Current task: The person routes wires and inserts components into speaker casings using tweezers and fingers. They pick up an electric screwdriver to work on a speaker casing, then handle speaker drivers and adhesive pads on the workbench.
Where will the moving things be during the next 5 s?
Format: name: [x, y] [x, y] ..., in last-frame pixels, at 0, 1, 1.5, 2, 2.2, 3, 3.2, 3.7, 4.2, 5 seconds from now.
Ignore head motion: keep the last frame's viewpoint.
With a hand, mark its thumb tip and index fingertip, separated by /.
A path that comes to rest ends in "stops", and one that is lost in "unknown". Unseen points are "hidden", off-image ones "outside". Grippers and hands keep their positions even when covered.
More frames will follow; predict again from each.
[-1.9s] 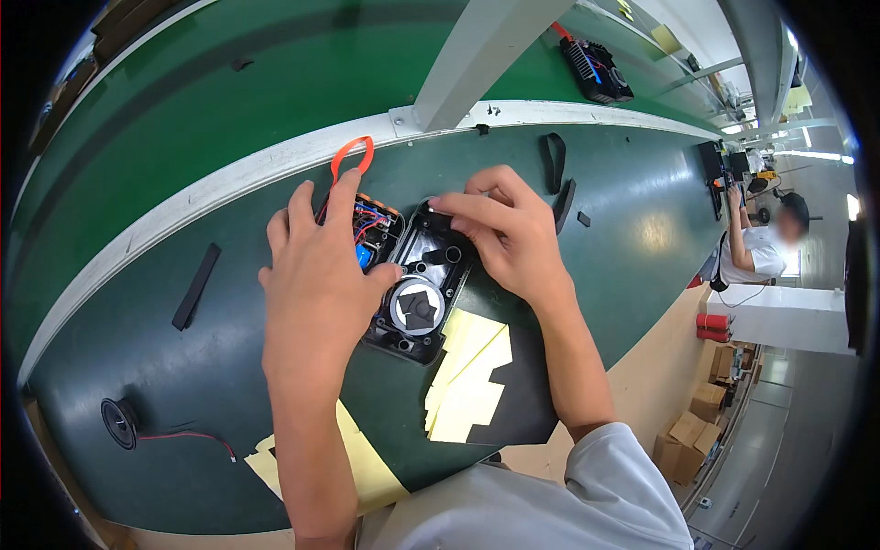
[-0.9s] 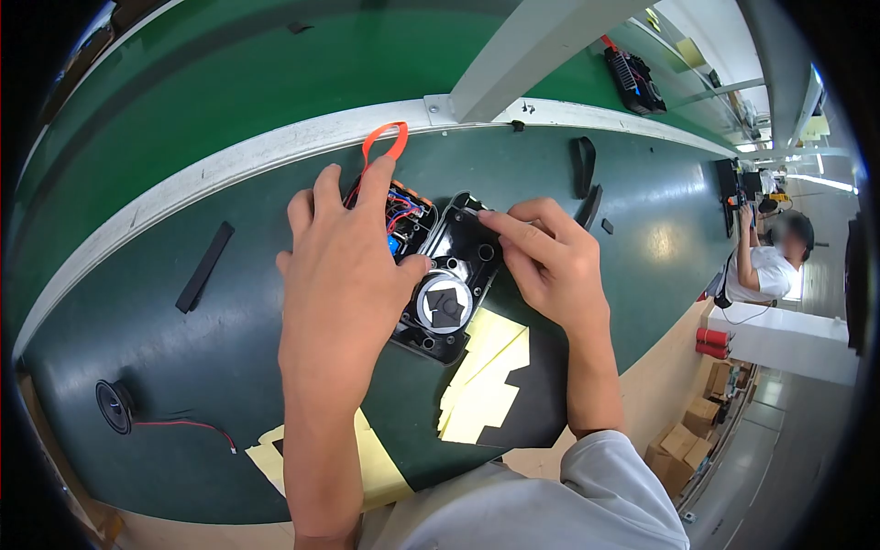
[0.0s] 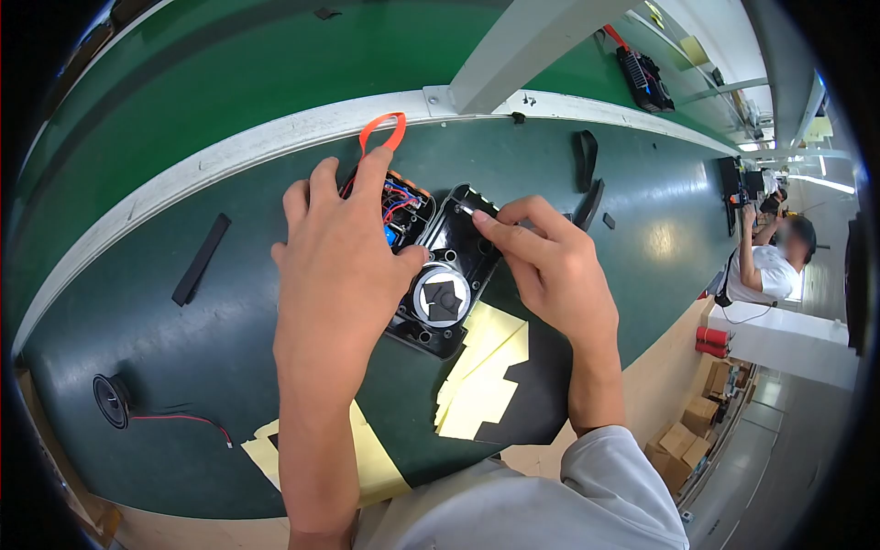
metal tweezers: [473, 214] hidden hidden hidden hidden [476, 218] [485, 225] [481, 230] [491, 222] [486, 216]
right hand: [509, 246]/[483, 220] [516, 236]/[482, 221] [531, 234]/[472, 210] [518, 238]/[496, 207] [508, 242]/[488, 211] [505, 240]/[484, 214] [502, 233]/[479, 210] [501, 234]/[477, 215] [504, 222]/[478, 211] [500, 218]/[475, 208]

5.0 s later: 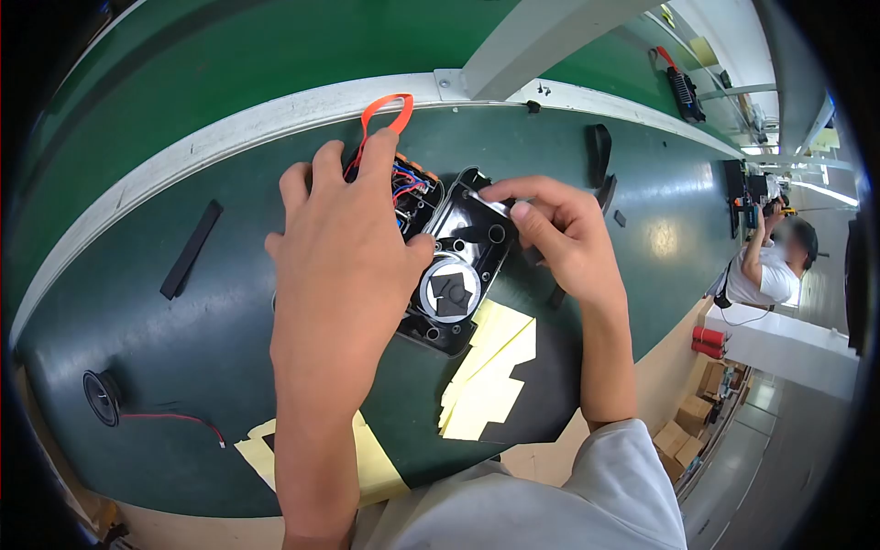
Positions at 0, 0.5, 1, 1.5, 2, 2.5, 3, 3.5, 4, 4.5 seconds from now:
metal tweezers: [500, 208] [504, 209] [501, 207] [507, 210] [544, 196] [538, 213] [538, 217] hidden hidden hidden
open black speaker casing with orange loop: [424, 256] [424, 255] [424, 254] [427, 255] [418, 253] [409, 266] [411, 268] [417, 257] [410, 250] [408, 252]
left hand: [402, 248]/[378, 145] [400, 245]/[379, 143] [399, 244]/[378, 143] [400, 245]/[379, 144] [403, 237]/[373, 124] [401, 222]/[372, 176] [409, 182]/[389, 177] [389, 163]/[374, 171] [392, 166]/[375, 156] [400, 178]/[384, 163]
right hand: [516, 210]/[489, 199] [518, 207]/[490, 201] [517, 210]/[489, 200] [519, 206]/[494, 203] [557, 193]/[525, 163] [533, 227]/[529, 191] [533, 219]/[528, 199] [488, 149]/[491, 131] [426, 188]/[422, 167] [426, 182]/[407, 164]

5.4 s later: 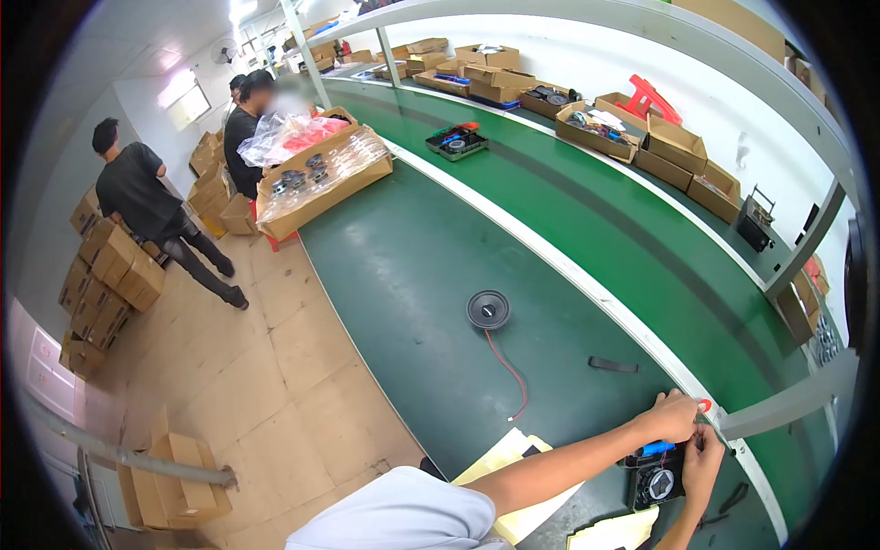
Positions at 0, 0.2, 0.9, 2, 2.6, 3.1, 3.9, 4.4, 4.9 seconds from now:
metal tweezers: [701, 425] [701, 424] [704, 435] [708, 432] [702, 432] [696, 438] [697, 441] [703, 444] [692, 439]
left hand: [690, 429]/[682, 427] [689, 429]/[682, 430] [685, 435]/[681, 434] [686, 425]/[683, 427] [689, 425]/[687, 424] [693, 423]/[685, 415] [671, 425]/[685, 416] stops

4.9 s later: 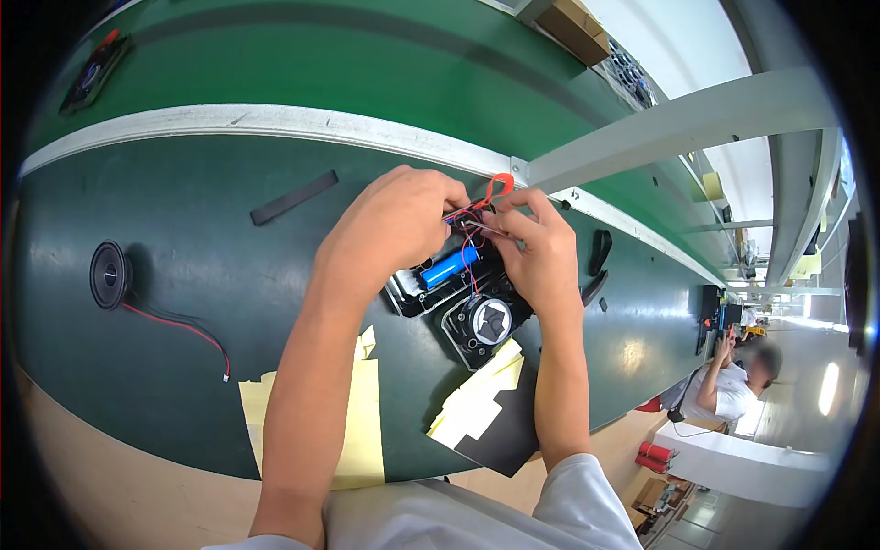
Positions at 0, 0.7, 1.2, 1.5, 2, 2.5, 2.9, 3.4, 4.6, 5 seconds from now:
metal tweezers: [495, 231] [502, 230] [493, 237] [496, 226] [533, 205] [552, 208] [535, 219] [530, 205] [525, 196] [542, 215]
open black speaker casing with orange loop: [465, 283] [469, 282] [469, 285] [470, 281] [482, 283] [485, 283] [478, 281] [479, 285] [488, 284] [488, 282]
left hand: [435, 226]/[454, 203] [446, 226]/[466, 217] [454, 231]/[463, 225] [456, 217]/[470, 203] [486, 221]/[484, 199] [489, 224]/[486, 203] [486, 221]/[481, 200] [489, 222]/[482, 198] [492, 221]/[484, 198] [489, 221]/[473, 202]
right hand: [491, 230]/[490, 219] [505, 233]/[506, 221] [500, 225]/[503, 214] [502, 225]/[504, 216] [526, 218]/[524, 227] [533, 212]/[530, 213] [517, 215]/[521, 212] [515, 210]/[520, 207] [520, 212]/[528, 214] [526, 218]/[538, 220]

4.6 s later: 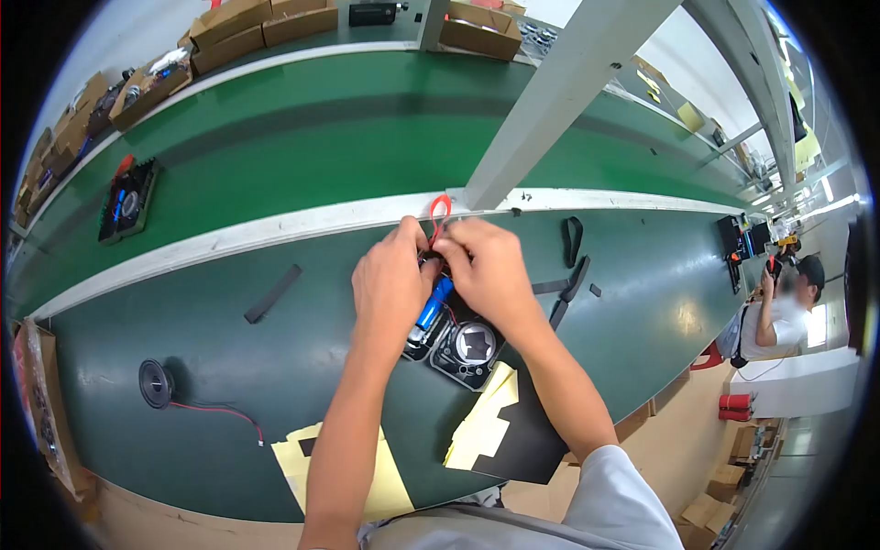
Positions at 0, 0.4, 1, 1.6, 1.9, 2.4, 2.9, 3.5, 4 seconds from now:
metal tweezers: [445, 230] [467, 240] [473, 245] [455, 246] [556, 220] [754, 276] [757, 260] [762, 252] [732, 250]
open black speaker casing with orange loop: [448, 316] [448, 315] [447, 315] [447, 315] [452, 311] [462, 313] [457, 311] [449, 311] [424, 309]
left hand: [432, 260]/[416, 244] [430, 261]/[409, 250] [428, 260]/[407, 252] [433, 265]/[409, 251] [432, 262]/[408, 252] [431, 324]/[417, 313] [442, 338]/[427, 332] [426, 331]/[416, 325] [427, 315]/[408, 319]
right hand: [445, 245]/[454, 244] [453, 249]/[466, 246] [456, 252]/[465, 256] [450, 255]/[459, 257] [509, 225]/[513, 224] [752, 259]/[717, 261] [758, 247]/[729, 235] [776, 236]/[725, 201] [738, 220]/[687, 216]

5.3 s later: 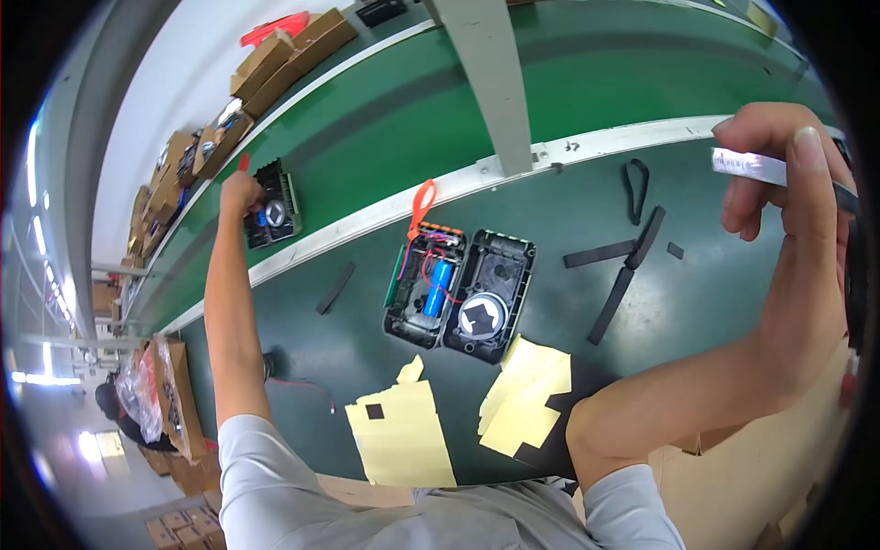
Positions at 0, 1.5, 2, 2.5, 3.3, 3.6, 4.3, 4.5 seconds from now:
metal tweezers: [791, 173] [803, 202] [341, 436] [309, 401] [224, 469] [234, 540] [827, 221] hidden
open black speaker casing with orange loop: [268, 206] [306, 387] [349, 405] [332, 414] [332, 415] [351, 405] [276, 205] [301, 176]
left hand: [256, 190]/[253, 195] [301, 375]/[290, 383] [344, 391]/[342, 407] [284, 410]/[280, 406] [332, 407]/[329, 406] [354, 387]/[343, 395] [264, 188]/[253, 188] [285, 168]/[277, 166]
right hand: [795, 126]/[739, 140] [784, 134]/[700, 158] [275, 397]/[332, 374] [285, 393]/[294, 378] [196, 470]/[247, 400] [201, 527]/[244, 449] unknown

